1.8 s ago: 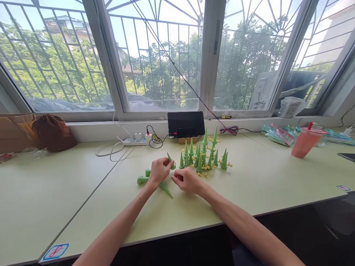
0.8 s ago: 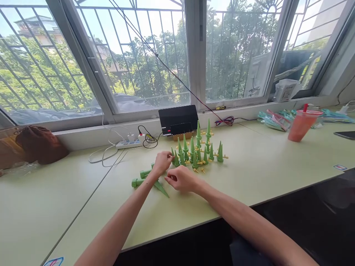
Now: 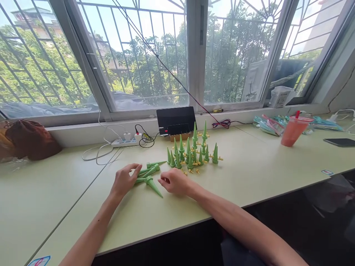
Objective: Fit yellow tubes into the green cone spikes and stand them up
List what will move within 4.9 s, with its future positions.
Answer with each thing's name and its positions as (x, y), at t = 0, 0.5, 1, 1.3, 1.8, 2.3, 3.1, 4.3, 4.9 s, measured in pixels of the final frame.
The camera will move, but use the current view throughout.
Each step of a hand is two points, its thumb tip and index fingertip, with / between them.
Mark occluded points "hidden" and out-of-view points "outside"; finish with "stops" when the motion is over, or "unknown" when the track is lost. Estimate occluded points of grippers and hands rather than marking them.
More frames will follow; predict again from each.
green cone spike with yellow tube: (215, 155) (215, 155) (215, 155) (215, 155) (215, 155) (215, 155) (210, 151) (204, 152) (204, 151)
left hand: (142, 165)/(142, 167) (140, 170)/(141, 172) (140, 169)/(141, 171) (141, 169)/(141, 172) (138, 166)/(140, 168) (140, 174)/(144, 174) (139, 171)/(142, 172) (151, 157)/(151, 156) (193, 128)/(191, 133)
right hand: (160, 181)/(165, 186) (157, 187)/(164, 191) (162, 186)/(170, 188) (162, 192)/(170, 194) (170, 180)/(176, 185) (218, 145)/(224, 141) (201, 157)/(207, 144) (196, 158)/(201, 143) (195, 157)/(200, 143)

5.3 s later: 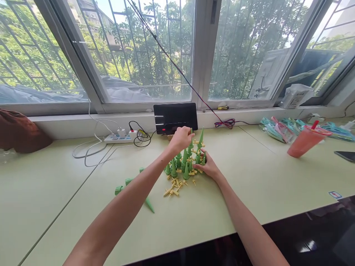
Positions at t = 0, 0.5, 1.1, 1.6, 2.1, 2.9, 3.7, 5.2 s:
green cone spike: (143, 170) (143, 170) (143, 170) (143, 170) (143, 170) (143, 170) (143, 170) (147, 161)
left hand: (194, 134)/(191, 140) (193, 134)/(190, 140) (208, 131)/(202, 130) (204, 132)/(201, 136) (202, 132)/(200, 134) (206, 132)/(201, 133) (136, 150)/(139, 153) (146, 164)/(149, 160)
right hand: (193, 166)/(200, 148) (193, 166)/(198, 149) (193, 166)/(198, 148) (192, 166)/(198, 149) (193, 166)/(198, 148) (193, 167)/(200, 148) (220, 154)/(223, 147) (157, 192)/(166, 198)

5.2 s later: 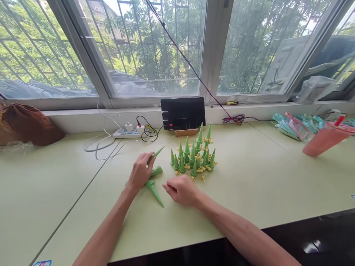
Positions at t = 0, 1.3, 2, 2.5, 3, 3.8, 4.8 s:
green cone spike: (155, 155) (163, 162) (166, 162) (162, 166) (164, 166) (168, 164) (170, 163)
small yellow tube: hidden hidden (175, 183) (174, 172) (177, 177) (177, 169) (178, 170)
left hand: (154, 159)/(156, 155) (166, 167)/(163, 166) (170, 169)/(167, 166) (166, 171)/(163, 167) (169, 172)/(167, 168) (171, 169)/(174, 166) (176, 176)/(179, 168)
right hand: (165, 186)/(174, 193) (173, 191)/(172, 187) (174, 186)/(172, 186) (175, 175)/(174, 176) (181, 176)/(178, 178) (182, 171)/(178, 168) (182, 170)/(179, 173)

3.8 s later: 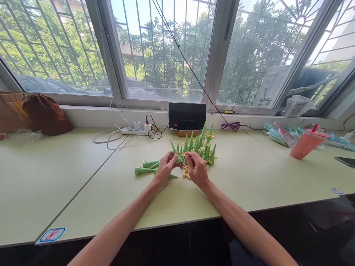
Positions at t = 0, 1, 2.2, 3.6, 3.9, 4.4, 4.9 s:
left hand: (178, 155)/(181, 155) (183, 161)/(184, 157) (183, 160)/(182, 155) (183, 161)/(183, 155) (184, 161)/(185, 156) stops
right hand: (188, 158)/(184, 156) (188, 157)/(185, 161) (185, 159)/(184, 162) (188, 157)/(186, 161) stops

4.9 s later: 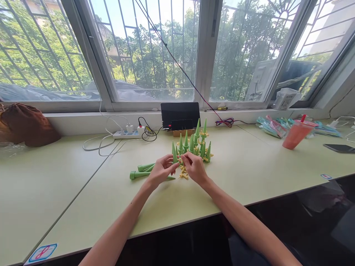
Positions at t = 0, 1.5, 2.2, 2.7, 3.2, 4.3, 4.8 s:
left hand: (180, 164)/(181, 160) (179, 166)/(178, 160) (178, 162)/(177, 157) (178, 163)/(177, 157) (178, 163)/(176, 156) (176, 158)/(172, 153) (178, 159)/(175, 159)
right hand: (183, 156)/(183, 163) (181, 158)/(184, 166) (180, 159)/(180, 161) (181, 159)/(181, 163) (181, 158)/(184, 165) (179, 161)/(177, 157) (179, 161)/(177, 157)

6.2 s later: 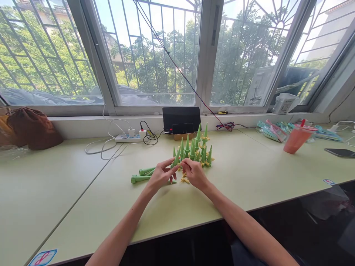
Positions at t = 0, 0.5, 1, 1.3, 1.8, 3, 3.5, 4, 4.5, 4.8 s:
green cone spike: (176, 160) (178, 164) (178, 160) (177, 163) (177, 163) (178, 169) (180, 172) (179, 172) (178, 170) (178, 167)
left hand: (181, 167)/(181, 159) (180, 169)/(184, 163) (175, 160)/(174, 161) (174, 159)/(170, 176) (176, 161)/(174, 178) (181, 168)/(176, 175) (181, 170)/(178, 174) (182, 172)/(178, 172) stops

